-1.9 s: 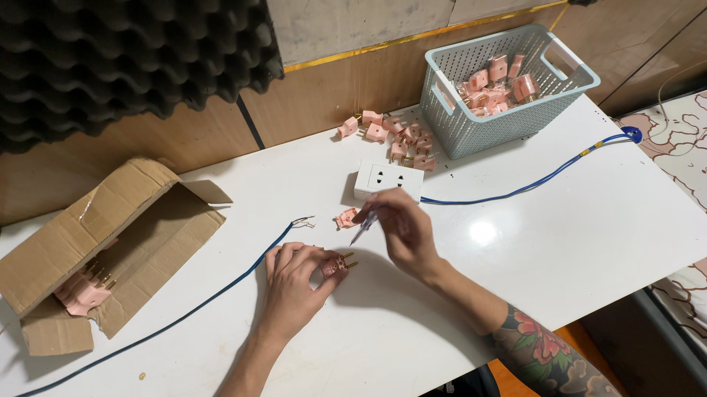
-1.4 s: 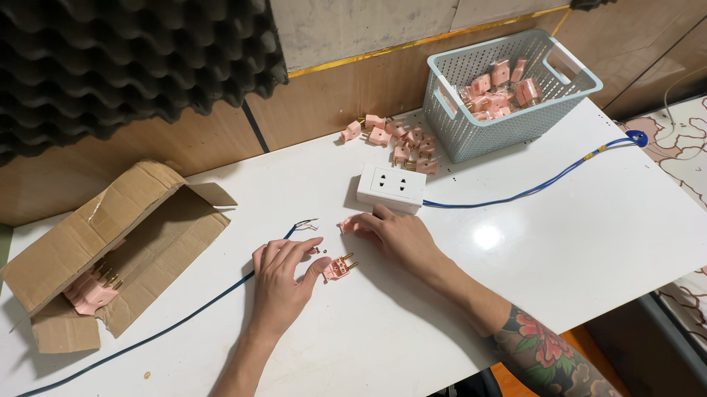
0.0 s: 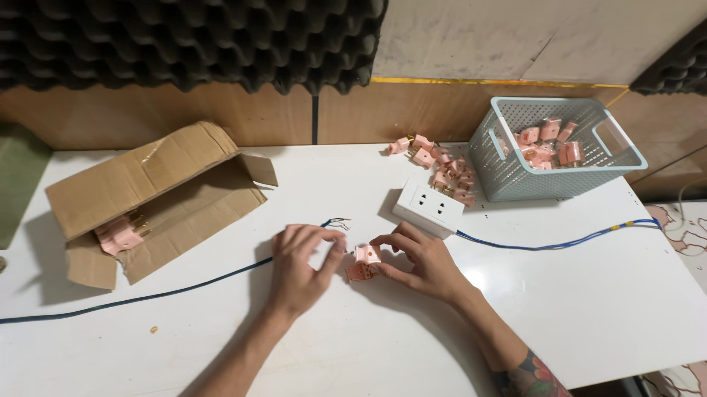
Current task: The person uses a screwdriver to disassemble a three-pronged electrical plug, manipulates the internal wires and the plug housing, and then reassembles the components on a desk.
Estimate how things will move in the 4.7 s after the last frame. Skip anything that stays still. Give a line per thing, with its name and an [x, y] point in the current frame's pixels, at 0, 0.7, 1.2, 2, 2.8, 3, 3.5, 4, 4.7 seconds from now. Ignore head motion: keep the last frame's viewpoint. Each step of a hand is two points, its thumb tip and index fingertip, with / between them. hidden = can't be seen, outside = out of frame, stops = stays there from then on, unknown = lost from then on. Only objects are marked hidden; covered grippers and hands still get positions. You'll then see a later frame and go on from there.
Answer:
pink plug with brass prongs: [359, 272] [361, 271] [363, 271] [363, 271] [363, 271] [366, 270] [362, 261] [347, 232] [327, 217]
pink plug cover half: [367, 255] [359, 268] hidden hidden hidden hidden hidden hidden hidden
left hand: [345, 245]/[344, 242] [322, 227]/[330, 229] [348, 252]/[345, 248] [355, 250]/[351, 250] [365, 280]/[357, 266] [365, 281]/[367, 264] [356, 265]/[355, 266] [343, 245]/[342, 231] [323, 224]/[328, 221]
right hand: [374, 267]/[377, 247] [368, 282]/[367, 260] [386, 249]/[377, 242] [386, 247]/[379, 242] [384, 251]/[374, 232] [384, 248]/[377, 230] [384, 247]/[376, 233] [367, 256]/[362, 242] [354, 251]/[352, 245]

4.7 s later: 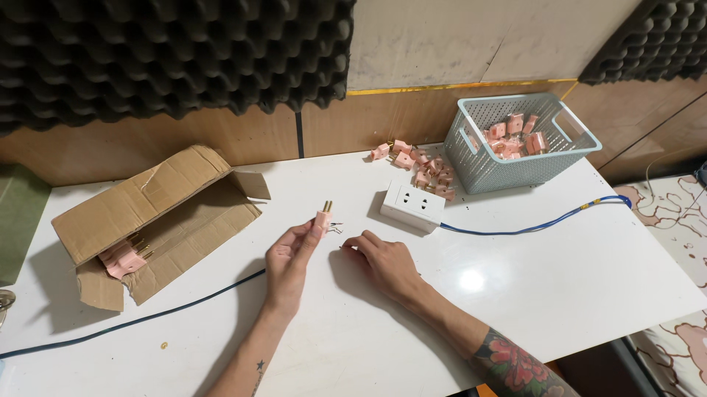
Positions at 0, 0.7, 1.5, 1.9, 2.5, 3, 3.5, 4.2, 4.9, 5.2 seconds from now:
clear-handled tester screwdriver: hidden hidden hidden [419, 228] [378, 245] [374, 247] [373, 250] [371, 237] stops
pink plug with brass prongs: [321, 221] [356, 237] [357, 242] [338, 236] [333, 234] [335, 237] [335, 238] [332, 240] [325, 237] [325, 236]
left hand: [319, 226]/[323, 224] [352, 247]/[358, 236] [352, 253]/[354, 247] [336, 244]/[338, 238] [332, 241]/[331, 240] [334, 244]/[334, 245] [334, 246]/[332, 246] [334, 250]/[326, 246] [323, 245]/[320, 244] [321, 242]/[320, 244]
right hand: [350, 251]/[348, 246] [366, 245]/[367, 242] [405, 227]/[401, 198] [408, 232]/[406, 221] [388, 264]/[394, 253] [388, 266]/[389, 259] [385, 265]/[386, 264] [387, 252]/[382, 237] [375, 249]/[375, 237] [377, 245]/[376, 239]

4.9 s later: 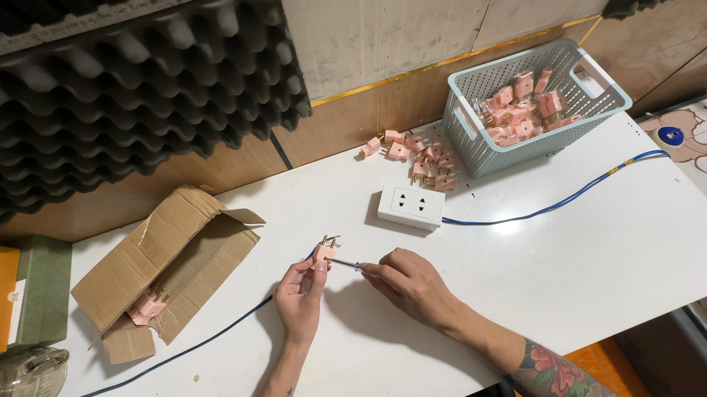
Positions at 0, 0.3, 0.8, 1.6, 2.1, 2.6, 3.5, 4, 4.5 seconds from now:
clear-handled tester screwdriver: [357, 266] [357, 265] [360, 262] [370, 267] [372, 270] [365, 270] [370, 276] [367, 251] [377, 253]
pink plug with brass prongs: [324, 255] [323, 255] [322, 255] [337, 276] [341, 284] [339, 283] [336, 276] [319, 268] [331, 271]
left hand: [321, 267]/[319, 264] [318, 265]/[319, 264] [326, 269]/[317, 265] [335, 289]/[329, 288] [338, 294]/[332, 296] [336, 293]/[332, 295] [335, 288]/[328, 290] [314, 280]/[312, 282] [315, 282]/[321, 281]
right hand: [368, 274]/[364, 265] [369, 269]/[366, 265] [371, 266]/[385, 269] [365, 278]/[359, 263] [366, 277]/[369, 271] [371, 270]/[360, 270] [371, 270]/[375, 291] [376, 255]/[371, 270] [375, 252]/[361, 241]

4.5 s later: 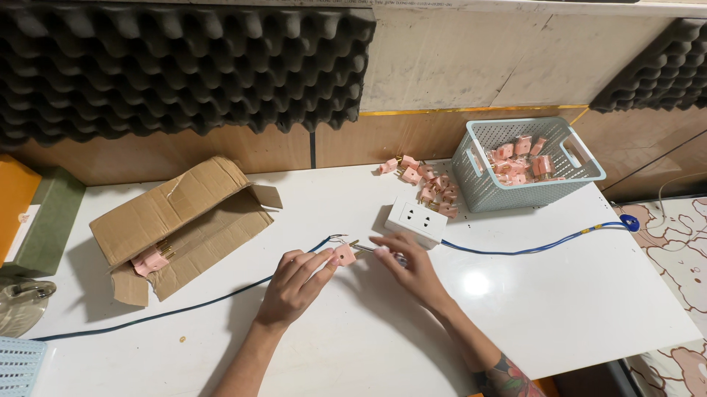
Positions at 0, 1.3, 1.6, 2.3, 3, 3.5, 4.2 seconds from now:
pink plug with brass prongs: [345, 255] [361, 287] [371, 280] [213, 251] hidden hidden [180, 227]
right hand: [381, 251]/[369, 240] [363, 282]/[358, 266] [376, 280]/[371, 257] [223, 256]/[219, 243] [196, 272]/[199, 253] [223, 278]/[203, 254] [210, 258]/[215, 242]

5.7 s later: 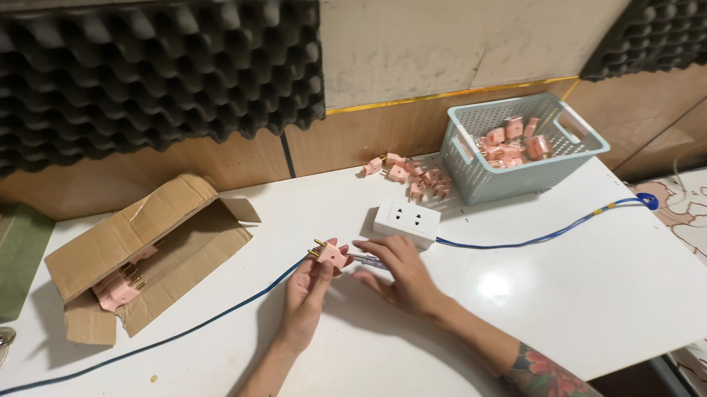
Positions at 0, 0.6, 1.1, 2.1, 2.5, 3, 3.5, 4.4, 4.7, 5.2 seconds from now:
clear-handled tester screwdriver: [370, 261] [385, 245] [388, 229] [377, 278] [373, 282] [369, 283] [364, 282] [362, 294] [367, 289] [364, 284]
pink plug with brass prongs: [333, 256] [327, 254] [350, 282] [358, 300] [359, 304] [359, 302] [360, 302] [355, 308] [358, 304] [358, 295]
left hand: [331, 265]/[338, 242] [319, 263]/[316, 230] [352, 287]/[345, 265] [365, 304]/[354, 285] [366, 306]/[354, 286] [364, 306]/[351, 292] stops
right hand: [355, 277]/[359, 245] [383, 247]/[380, 241] [384, 237]/[392, 230] [365, 284]/[363, 250] [362, 286]/[357, 257] [353, 285]/[349, 265] [353, 283]/[344, 269] [352, 291]/[342, 272] [357, 287]/[350, 265] [357, 288]/[353, 268]

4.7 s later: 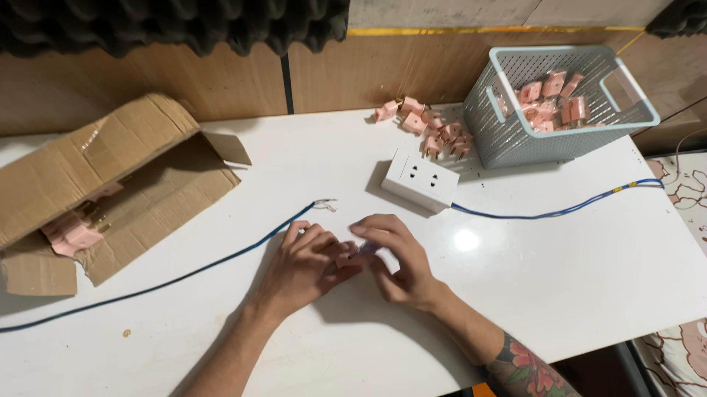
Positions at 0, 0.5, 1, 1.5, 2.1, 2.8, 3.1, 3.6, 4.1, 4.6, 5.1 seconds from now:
clear-handled tester screwdriver: [365, 250] [363, 248] [362, 248] [364, 241] [370, 239] [399, 203] [387, 197] [357, 220] [350, 232] [377, 193] [375, 193]
pink plug with brass prongs: [347, 259] [348, 253] [349, 257] [349, 256] [348, 254] [342, 237] [345, 234] [311, 212] [299, 213] [333, 230] [320, 223]
left hand: [361, 270]/[347, 257] [359, 266]/[346, 258] [361, 269]/[350, 255] [361, 268]/[350, 254] [358, 267]/[351, 249] [337, 243]/[347, 228] [336, 244]/[348, 232] [313, 221]/[310, 206] [304, 221]/[294, 200] [335, 242]/[331, 216] [321, 236]/[305, 201]
right hand: [360, 254]/[355, 230] [360, 255]/[359, 235] [363, 250]/[358, 230] [366, 246]/[369, 218] [367, 245]/[366, 215] [398, 203]/[411, 181] [388, 201]/[395, 189] [388, 215]/[373, 210] [372, 224]/[362, 219] [390, 202]/[382, 194] [390, 203]/[381, 196]

